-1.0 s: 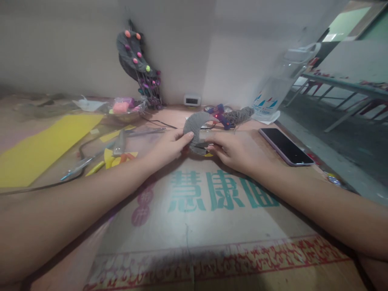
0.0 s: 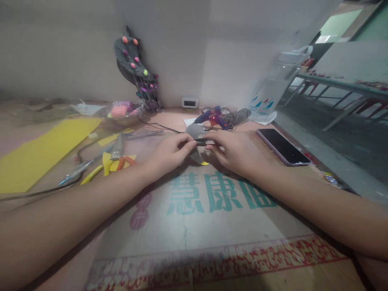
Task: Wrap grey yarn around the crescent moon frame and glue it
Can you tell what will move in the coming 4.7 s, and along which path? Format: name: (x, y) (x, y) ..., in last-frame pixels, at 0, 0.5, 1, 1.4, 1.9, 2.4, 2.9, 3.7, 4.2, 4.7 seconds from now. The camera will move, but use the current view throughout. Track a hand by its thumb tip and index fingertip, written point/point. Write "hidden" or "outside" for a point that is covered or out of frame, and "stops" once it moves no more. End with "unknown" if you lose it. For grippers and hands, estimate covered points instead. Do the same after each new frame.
grey yarn-wrapped crescent moon: (193, 136) (181, 122) (186, 120) (180, 122) (182, 120) (179, 117) (174, 115) (177, 115) stops
pink thread snips: (206, 143) (218, 147) (218, 161) (214, 167) (221, 154) (217, 161) (215, 151) (203, 170) stops
blue hot glue gun: (215, 117) (215, 117) (215, 117) (215, 117) (215, 117) (215, 117) (215, 117) (215, 117) (210, 111) (215, 109)
left hand: (196, 142)/(192, 152) (187, 131)/(183, 134) (193, 134)/(190, 126) (196, 132)/(186, 138) (186, 128)/(183, 138) (184, 126)/(181, 136) (179, 124)/(178, 133) (183, 126)/(179, 136) stops
right hand: (208, 146)/(202, 139) (208, 143)/(208, 149) (211, 150)/(214, 157) (208, 155)/(214, 161) (208, 146)/(209, 138) (209, 150)/(213, 156) (206, 155)/(207, 140) (226, 126)/(225, 118) (205, 123)/(208, 122) (212, 123)/(210, 124)

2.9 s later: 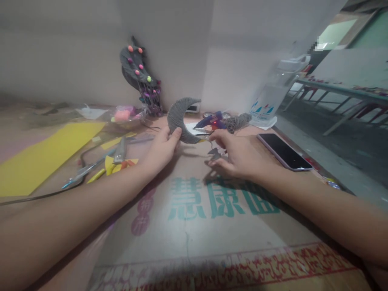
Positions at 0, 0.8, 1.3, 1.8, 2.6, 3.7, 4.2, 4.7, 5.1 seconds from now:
pink thread snips: (216, 156) (204, 175) stops
blue hot glue gun: (215, 122) (215, 122) (211, 118) (217, 117) (237, 137) (234, 139) (234, 139) (234, 128) (233, 121)
right hand: (208, 159)/(208, 144) (227, 130)/(226, 123) (206, 127)/(209, 126) (213, 127)/(211, 129) (229, 142)/(227, 149) (226, 145)/(227, 145) (225, 145)/(227, 142) unknown

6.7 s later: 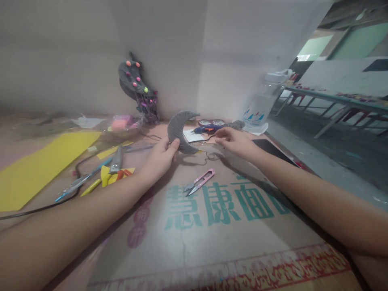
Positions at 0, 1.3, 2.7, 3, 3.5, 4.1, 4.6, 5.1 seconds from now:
grey yarn-wrapped crescent moon: (176, 130) hidden (174, 128) (181, 137) (183, 139) (179, 132) (178, 131) (168, 142)
right hand: (217, 138)/(216, 136) (214, 136)/(214, 131) (204, 153)/(201, 147) (208, 150)/(210, 154) (209, 149)/(210, 154) (208, 147)/(204, 149) (207, 154)/(207, 158) (202, 168)/(197, 163)

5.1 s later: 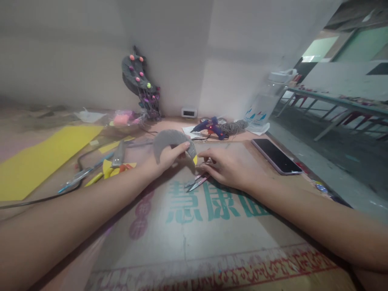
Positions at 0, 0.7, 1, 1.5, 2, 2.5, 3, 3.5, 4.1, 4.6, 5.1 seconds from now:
grey yarn-wrapped crescent moon: (170, 137) (169, 130) (170, 131) (171, 130) (171, 130) (170, 131) (167, 128) stops
blue hot glue gun: (210, 126) (210, 126) (210, 126) (210, 126) (210, 126) (211, 125) (226, 137) (216, 152) (211, 158) stops
left hand: (190, 142)/(183, 155) (186, 140)/(179, 154) (186, 140)/(180, 155) (187, 141)/(181, 156) (189, 141)/(181, 156) (188, 141)/(181, 155) (184, 137)/(180, 152) (182, 134)/(180, 149) (184, 137)/(181, 152) stops
right hand: (203, 165)/(198, 160) (204, 156)/(201, 152) (204, 156)/(200, 152) (205, 156)/(200, 152) (218, 132)/(218, 124) (210, 132)/(210, 127) (218, 144)/(218, 148) (213, 157)/(215, 164) (210, 162)/(215, 163) (209, 162)/(211, 159) (209, 161)/(211, 158)

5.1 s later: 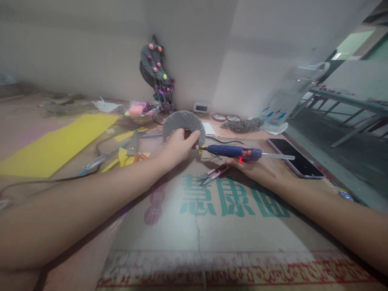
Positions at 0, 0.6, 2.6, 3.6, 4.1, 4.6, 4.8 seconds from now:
blue hot glue gun: (234, 152) (235, 150) (237, 147) (238, 143) (234, 118) (221, 121) (222, 122)
right hand: (223, 157)/(225, 155) (224, 156)/(227, 155) (225, 152)/(228, 155) (229, 148)/(232, 157) (228, 124)/(228, 122) (218, 126)/(222, 129) (221, 131)/(225, 126)

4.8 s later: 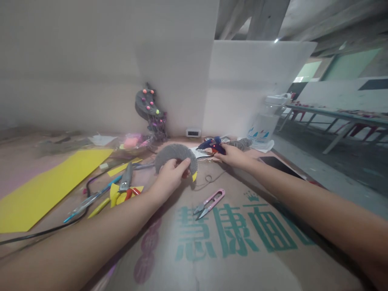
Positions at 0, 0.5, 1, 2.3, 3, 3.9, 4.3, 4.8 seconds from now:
blue hot glue gun: (213, 145) (214, 149) (209, 157) (213, 144) (214, 145) (211, 145) (219, 139) (218, 142)
right hand: (213, 154)/(217, 148) (219, 159)/(218, 146) (218, 160)/(211, 154) (221, 153)/(219, 148) (195, 190)/(195, 199) (209, 152)/(211, 149) (216, 151)/(220, 152) (215, 154)/(217, 153)

